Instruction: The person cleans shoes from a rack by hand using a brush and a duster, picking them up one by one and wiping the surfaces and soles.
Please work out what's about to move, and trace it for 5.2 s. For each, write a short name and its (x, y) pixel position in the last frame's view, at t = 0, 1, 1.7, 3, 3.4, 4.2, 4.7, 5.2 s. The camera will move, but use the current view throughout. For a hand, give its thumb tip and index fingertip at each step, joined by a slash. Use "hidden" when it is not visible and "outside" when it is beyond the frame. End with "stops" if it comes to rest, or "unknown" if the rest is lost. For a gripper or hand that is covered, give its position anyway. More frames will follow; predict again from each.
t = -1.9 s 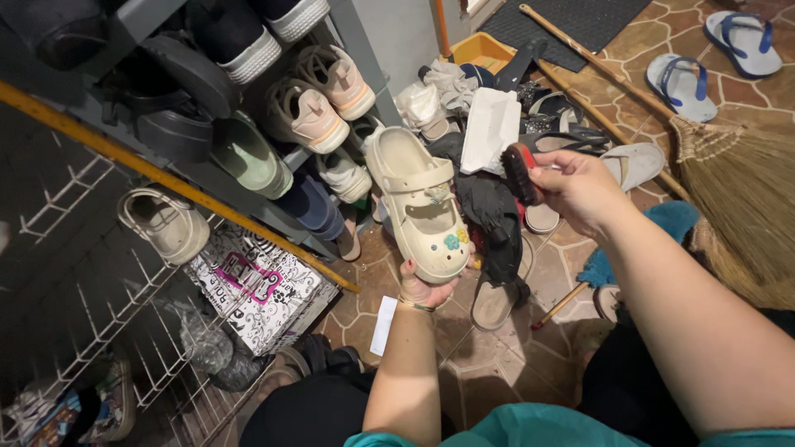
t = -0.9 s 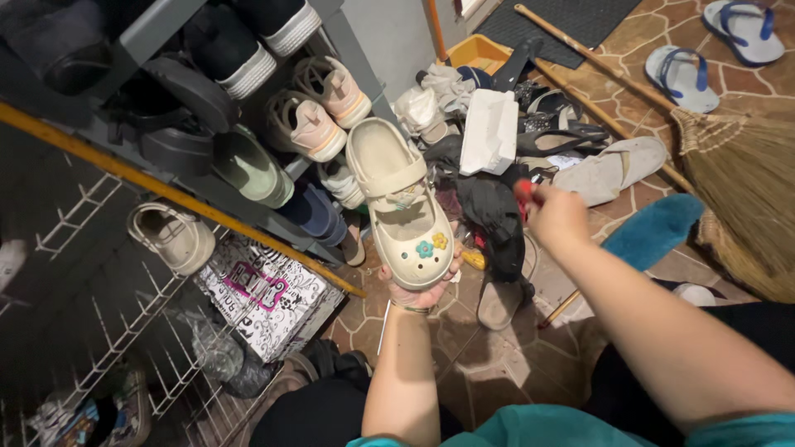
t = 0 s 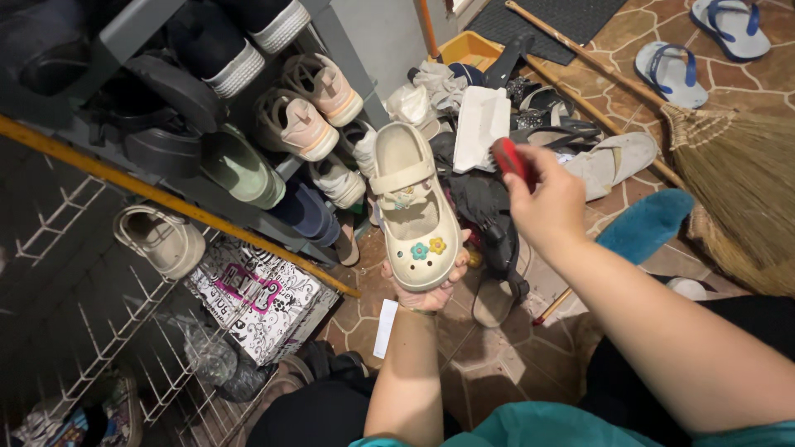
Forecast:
cream clog with flower charms: (412, 206) (412, 224) (407, 229) (401, 216) (408, 202) (420, 198) (446, 204) (401, 207)
red shoe brush with black bristles: (511, 163) (459, 397) stops
left hand: (380, 265)/(444, 218) (366, 286)/(434, 240) (364, 291)/(433, 244) (423, 272)/(433, 249) (436, 275)/(409, 226) (443, 270)/(401, 233) (460, 270)/(419, 236) (431, 258)/(396, 238)
right hand: (511, 177)/(521, 151) (478, 237)/(461, 207) (478, 231)/(485, 230) (525, 168)/(527, 181) (543, 156)/(544, 167) (502, 203)/(501, 215) (546, 128)/(547, 148) (635, 108)/(633, 127)

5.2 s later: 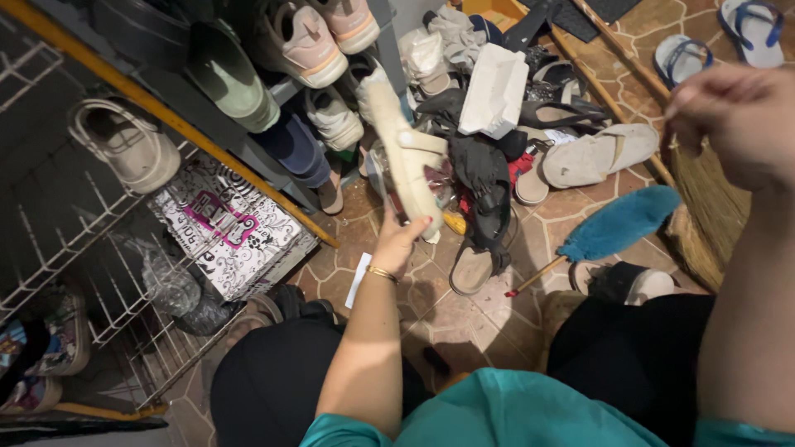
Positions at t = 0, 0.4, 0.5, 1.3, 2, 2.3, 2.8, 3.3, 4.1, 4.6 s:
cream clog with flower charms: (405, 161) (382, 151) (379, 150) (405, 147) (450, 162) (462, 169) (474, 170) (467, 163) (465, 162) (461, 170)
left hand: (429, 219)/(393, 194) (416, 212)/(402, 181) (415, 212)/(402, 180) (429, 228)/(428, 194) (419, 231)/(439, 214) (412, 226)/(440, 209) (428, 213)/(428, 196) (429, 209)/(424, 195) (430, 212)/(421, 198) (426, 214)/(417, 199)
right hand: (683, 91)/(674, 112) (577, 281)/(577, 277) (542, 321)/(537, 313) (496, 180)/(509, 175) (492, 181)/(485, 161) (506, 150)/(499, 123) (531, 131)/(521, 121) (491, 176)/(492, 152) (479, 188)/(489, 163) (598, 137)/(609, 123)

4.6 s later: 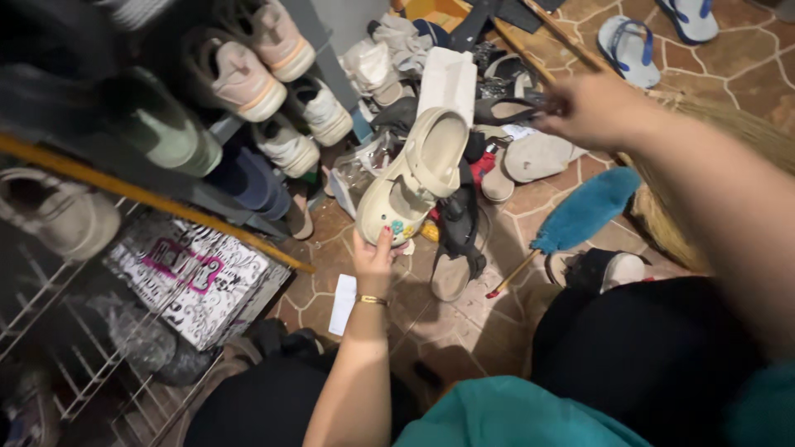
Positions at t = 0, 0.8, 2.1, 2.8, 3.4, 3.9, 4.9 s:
cream clog with flower charms: (414, 178) (443, 183) (405, 194) (422, 186) (361, 171) (381, 182) (354, 176)
blue fluffy duster: (586, 210) (587, 204) (520, 188) (484, 185) (549, 154) (498, 180) (581, 150)
left hand: (385, 228)/(375, 213) (414, 218)/(407, 207) (340, 219)/(338, 188) (360, 219)/(350, 185) (329, 205)/(314, 186) (341, 214)/(318, 178) (326, 205)/(319, 189)
right hand: (540, 129)/(550, 112) (528, 247)/(533, 264) (645, 161)/(646, 143) (564, 182)/(569, 177) (642, 167)/(661, 164) (604, 178)/(618, 169) (665, 152)/(701, 154)

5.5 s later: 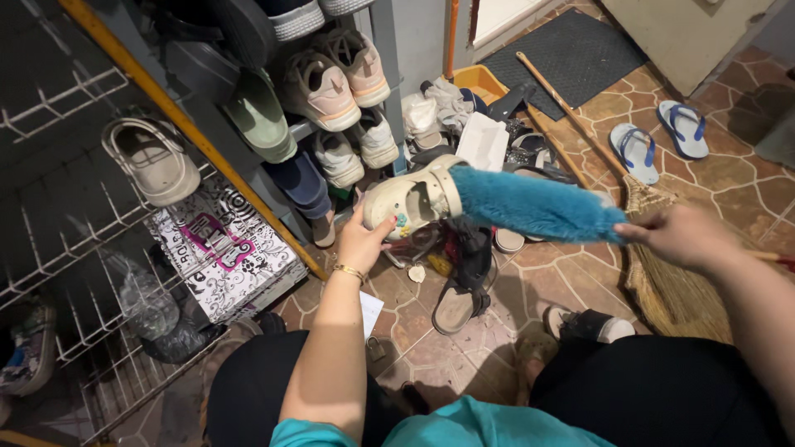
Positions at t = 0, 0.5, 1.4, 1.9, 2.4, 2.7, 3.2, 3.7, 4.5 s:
cream clog with flower charms: (416, 201) (408, 207) (440, 190) (422, 194) (407, 195) (367, 203) (309, 215) (167, 175) (115, 210)
blue fluffy duster: (537, 206) (622, 236) (550, 245) stops
left hand: (392, 220)/(372, 193) (389, 226)/(365, 206) (394, 217)/(389, 199) (385, 222)/(378, 205) (370, 226)/(359, 204) (307, 238)/(301, 216) (226, 242)/(217, 228) (170, 247)/(164, 236) (143, 266)/(157, 246)
right hand: (616, 232)/(627, 235) (678, 254)/(700, 268) (519, 194)/(537, 153) (439, 210)/(463, 180) (417, 219)/(421, 180) (444, 207)/(416, 170) (376, 232)/(373, 209) (229, 216)/(255, 207) (151, 262)/(157, 242)

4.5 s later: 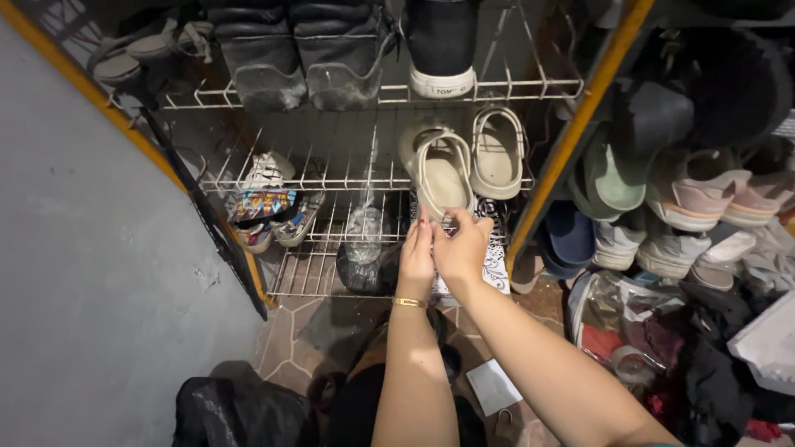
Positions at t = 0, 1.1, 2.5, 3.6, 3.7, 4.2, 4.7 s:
left hand: (424, 220)/(437, 210) (423, 214)/(422, 197) (622, 358)/(630, 337) (641, 428)/(653, 424) (641, 427)/(655, 416) (663, 428)/(673, 420) (662, 440)/(671, 432)
right hand: (434, 223)/(448, 212) (429, 213)/(438, 211) (663, 407)/(678, 402) outside outside outside outside

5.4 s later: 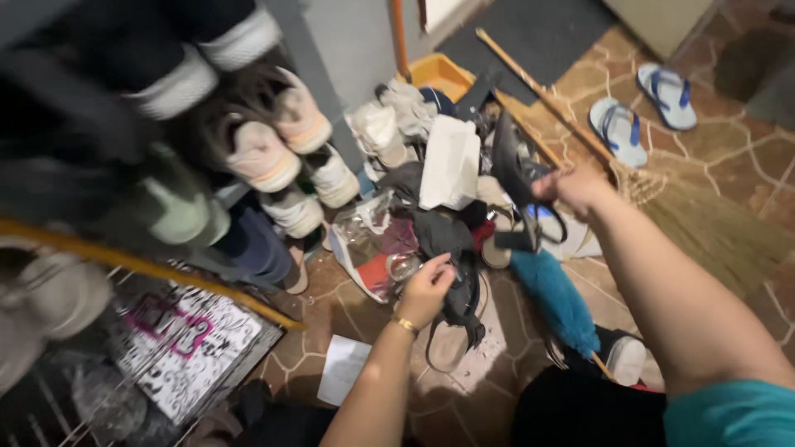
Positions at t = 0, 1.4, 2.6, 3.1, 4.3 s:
blue fluffy duster: (555, 302) (558, 299) (508, 262) (613, 258) (510, 222)
black sandal with beige insole: (519, 174) (467, 275) (436, 267) (428, 256) (425, 255)
left hand: (451, 270)/(450, 256) (456, 299)/(451, 305) (431, 298)/(421, 296) (425, 291)/(416, 291) (418, 275)/(421, 279)
right hand: (540, 193)/(536, 191) (573, 359)/(593, 338) (571, 305)/(585, 294) (668, 298)/(691, 292) (547, 281)/(561, 281)

